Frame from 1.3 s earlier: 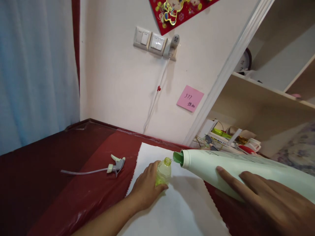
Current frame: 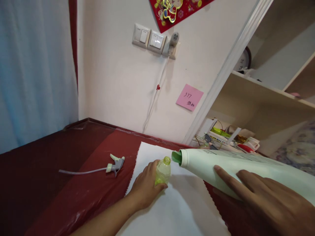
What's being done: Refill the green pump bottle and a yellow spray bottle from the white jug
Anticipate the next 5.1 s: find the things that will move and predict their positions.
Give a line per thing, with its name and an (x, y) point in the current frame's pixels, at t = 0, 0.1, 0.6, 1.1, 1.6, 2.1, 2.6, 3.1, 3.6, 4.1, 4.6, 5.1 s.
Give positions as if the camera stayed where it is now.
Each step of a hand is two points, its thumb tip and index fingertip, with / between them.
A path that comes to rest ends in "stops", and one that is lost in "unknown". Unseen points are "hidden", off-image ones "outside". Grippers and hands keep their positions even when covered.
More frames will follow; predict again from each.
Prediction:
white jug with green spout: (242, 173) (242, 173) (240, 173) (240, 172) (238, 174) (219, 179) (182, 150) stops
grey spray trigger head with tube: (116, 166) (116, 166) (116, 166) (116, 166) (116, 166) (116, 166) (116, 166) (116, 166) (116, 166) (117, 163) (117, 160) (149, 129)
left hand: (163, 185)/(160, 162) (163, 185)/(160, 162) (163, 185)/(161, 163) (163, 185)/(160, 162) (163, 185)/(161, 162) (163, 183)/(159, 162) (161, 180)/(155, 159) (161, 177)/(154, 157) (163, 181)/(156, 154) (112, 169)/(116, 164) (112, 165)/(117, 161) (156, 136)/(149, 130)
right hand: (238, 195)/(219, 170) (237, 195)/(218, 170) (232, 195)/(215, 170) (234, 195)/(216, 171) (231, 190)/(217, 169) (212, 169)/(215, 156) (197, 142)/(200, 140) (195, 152)/(196, 144) (162, 175)/(166, 157) (164, 175)/(166, 159) (164, 175)/(165, 159) (161, 177)/(163, 160)

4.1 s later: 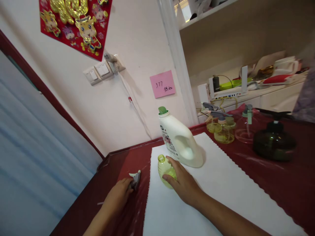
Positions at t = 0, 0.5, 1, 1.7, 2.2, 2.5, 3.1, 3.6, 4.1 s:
yellow spray bottle body: (166, 172) (166, 173) (166, 173) (168, 175) (171, 177) (172, 177) (161, 173) stops
grey spray trigger head with tube: (135, 180) (132, 178) (120, 150) (139, 137) (155, 152) (156, 154) (158, 156) stops
left hand: (130, 187)/(135, 181) (126, 185)/(132, 179) (120, 156)/(122, 150) (139, 141)/(140, 137) (156, 156)/(158, 154) (157, 157)/(159, 154) (162, 164)/(159, 153) (167, 169)/(165, 159) (167, 167)/(161, 155)
right hand: (166, 174)/(166, 157) (166, 175)/(166, 157) (166, 176)/(166, 159) (170, 181)/(168, 162) (169, 180)/(170, 161) (173, 180)/(173, 158) (159, 154)/(156, 155) (161, 155)/(161, 158) (161, 157)/(160, 158)

